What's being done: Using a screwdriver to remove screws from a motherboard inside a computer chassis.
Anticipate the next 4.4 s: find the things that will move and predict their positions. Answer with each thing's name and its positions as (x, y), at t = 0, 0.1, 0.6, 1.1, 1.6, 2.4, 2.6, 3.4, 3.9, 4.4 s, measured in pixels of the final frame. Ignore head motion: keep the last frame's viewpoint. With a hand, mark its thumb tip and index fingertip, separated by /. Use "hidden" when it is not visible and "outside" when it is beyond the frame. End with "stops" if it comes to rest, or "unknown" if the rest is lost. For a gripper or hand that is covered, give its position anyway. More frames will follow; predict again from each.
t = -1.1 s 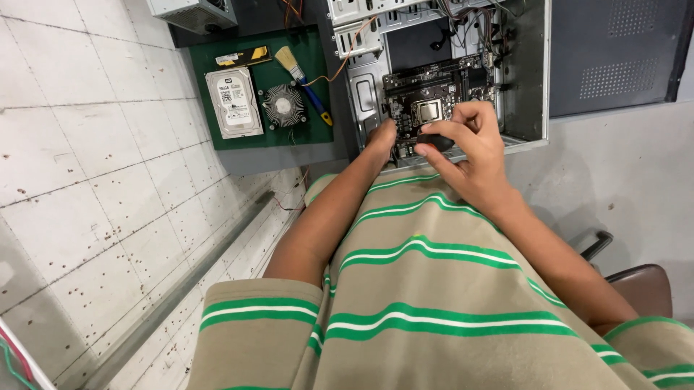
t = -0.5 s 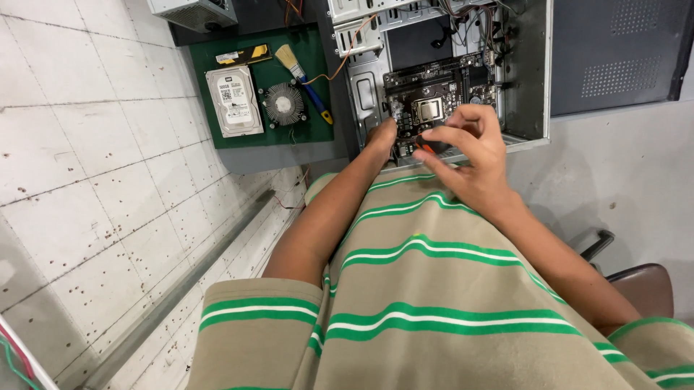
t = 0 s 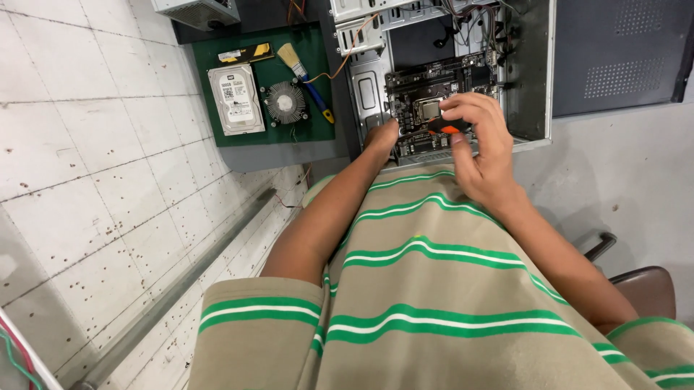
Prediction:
black and orange screwdriver: (437, 129) (434, 131) (438, 130) (438, 124) (432, 122) (439, 137) (447, 130) (456, 117) (509, 105) (571, 115)
left hand: (393, 118)/(389, 136) (394, 117)/(383, 134) (396, 110)/(388, 134) (382, 112)/(391, 135) (382, 113)/(393, 136) (397, 119)/(391, 132) (382, 100)/(379, 114) (410, 75)/(432, 39) (410, 52)/(413, 77) (451, 172)/(430, 141)
right hand: (459, 127)/(446, 117) (430, 135)/(439, 118) (451, 127)/(446, 113) (459, 119)/(450, 103) (442, 124)/(444, 101) (448, 140)/(446, 138) (463, 128)/(461, 126) (468, 111)/(474, 93) (535, 87)/(555, 74) (592, 116)/(611, 108)

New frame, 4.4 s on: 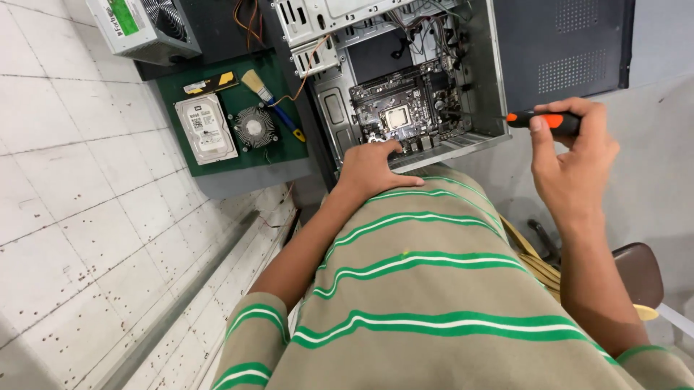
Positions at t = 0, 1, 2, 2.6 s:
black and orange screwdriver: (520, 119) (515, 129) (493, 136) (499, 137)
left hand: (422, 182)/(401, 152) (399, 168)/(367, 164) (383, 142)/(370, 159) (380, 143)/(369, 159)
right hand: (539, 119)/(555, 110) (527, 129)/(539, 123) (502, 139)/(512, 133) (510, 140)/(523, 134)

